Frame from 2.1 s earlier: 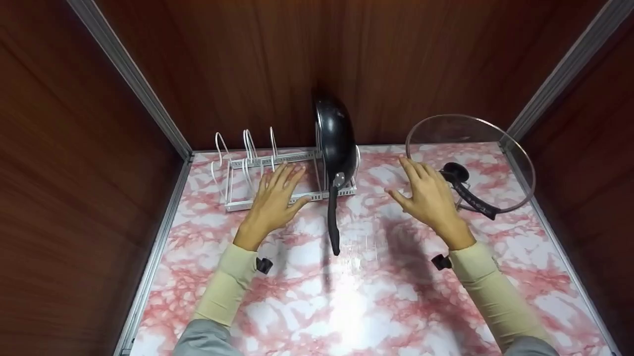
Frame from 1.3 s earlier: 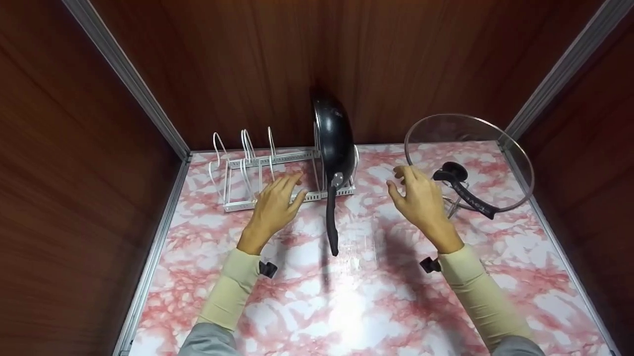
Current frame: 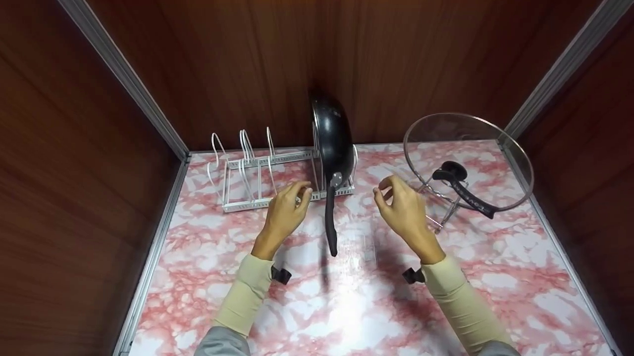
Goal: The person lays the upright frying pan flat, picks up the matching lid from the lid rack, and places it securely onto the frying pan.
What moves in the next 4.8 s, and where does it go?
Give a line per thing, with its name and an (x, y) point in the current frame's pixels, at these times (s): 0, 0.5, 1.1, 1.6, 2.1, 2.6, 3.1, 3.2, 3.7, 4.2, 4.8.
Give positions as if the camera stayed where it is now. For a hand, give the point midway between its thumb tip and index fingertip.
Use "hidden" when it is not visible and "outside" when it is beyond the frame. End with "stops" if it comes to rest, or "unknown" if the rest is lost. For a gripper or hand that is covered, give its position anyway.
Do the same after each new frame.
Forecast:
left hand: (316, 184) (318, 186) (324, 188) (330, 188) (335, 190) (340, 196) stops
right hand: (383, 185) (374, 189) (359, 197) (347, 204) (338, 212) (332, 218) (330, 220) (330, 221) (327, 220) (324, 224) (325, 228)

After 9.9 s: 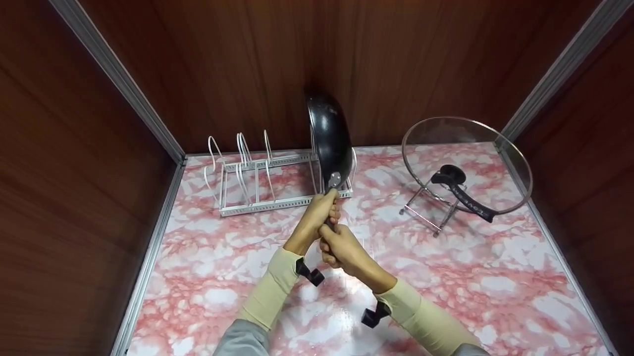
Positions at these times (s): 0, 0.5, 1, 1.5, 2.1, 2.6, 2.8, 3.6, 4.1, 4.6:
black frying pan: (331, 137) (332, 131) (333, 127) (333, 123) (335, 120) (335, 118) (336, 117) (338, 114) stops
left hand: (342, 196) (343, 192) (343, 192) (344, 191) (346, 189) (348, 188) (347, 188) (349, 188) stops

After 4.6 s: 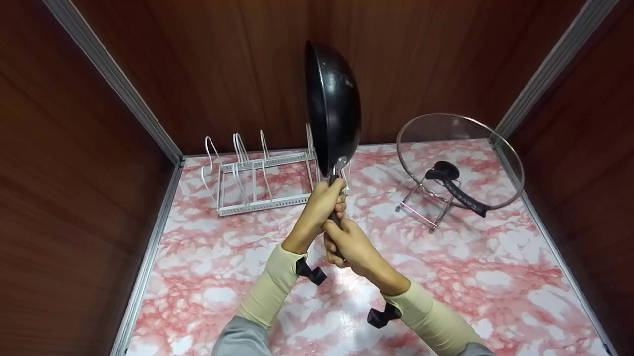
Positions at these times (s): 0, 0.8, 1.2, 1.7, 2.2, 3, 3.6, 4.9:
right hand: (330, 228) (331, 227) (331, 227) (333, 230) (334, 231) (336, 234) (337, 234) (341, 237)

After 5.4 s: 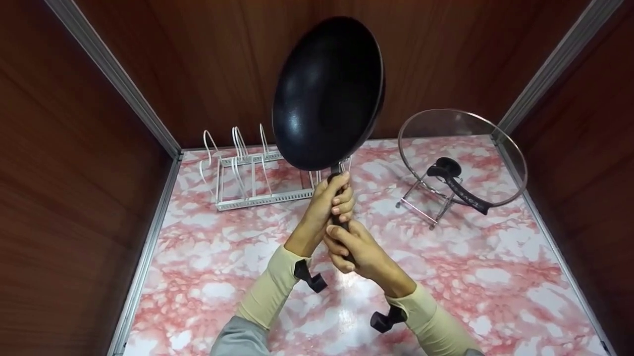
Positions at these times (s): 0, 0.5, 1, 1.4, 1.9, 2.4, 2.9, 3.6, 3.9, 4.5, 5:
black frying pan: (329, 94) (330, 97) (336, 99) (336, 102) (334, 106) (335, 109) (334, 113) stops
right hand: (338, 233) (336, 234) (332, 236) (329, 236) (326, 238) (325, 239) (325, 239) (323, 242) (322, 244) (328, 237) (372, 197)

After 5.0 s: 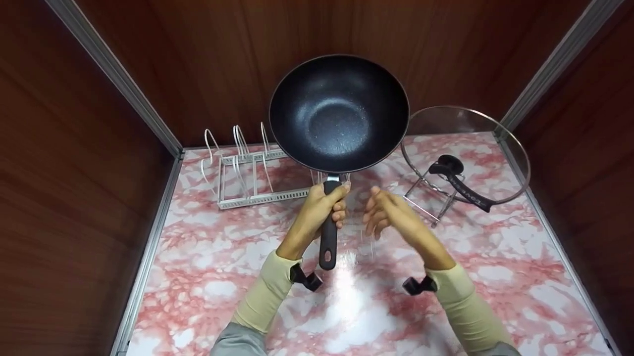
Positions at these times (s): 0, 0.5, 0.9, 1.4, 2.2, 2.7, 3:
black frying pan: (339, 114) (339, 115) (336, 115) (337, 118) (342, 124) (345, 126) (347, 128)
left hand: (351, 188) (351, 190) (349, 191) (346, 195) (343, 203) stops
right hand: (374, 195) (396, 158) (408, 130) (413, 109) (404, 101) (403, 114) (405, 118)

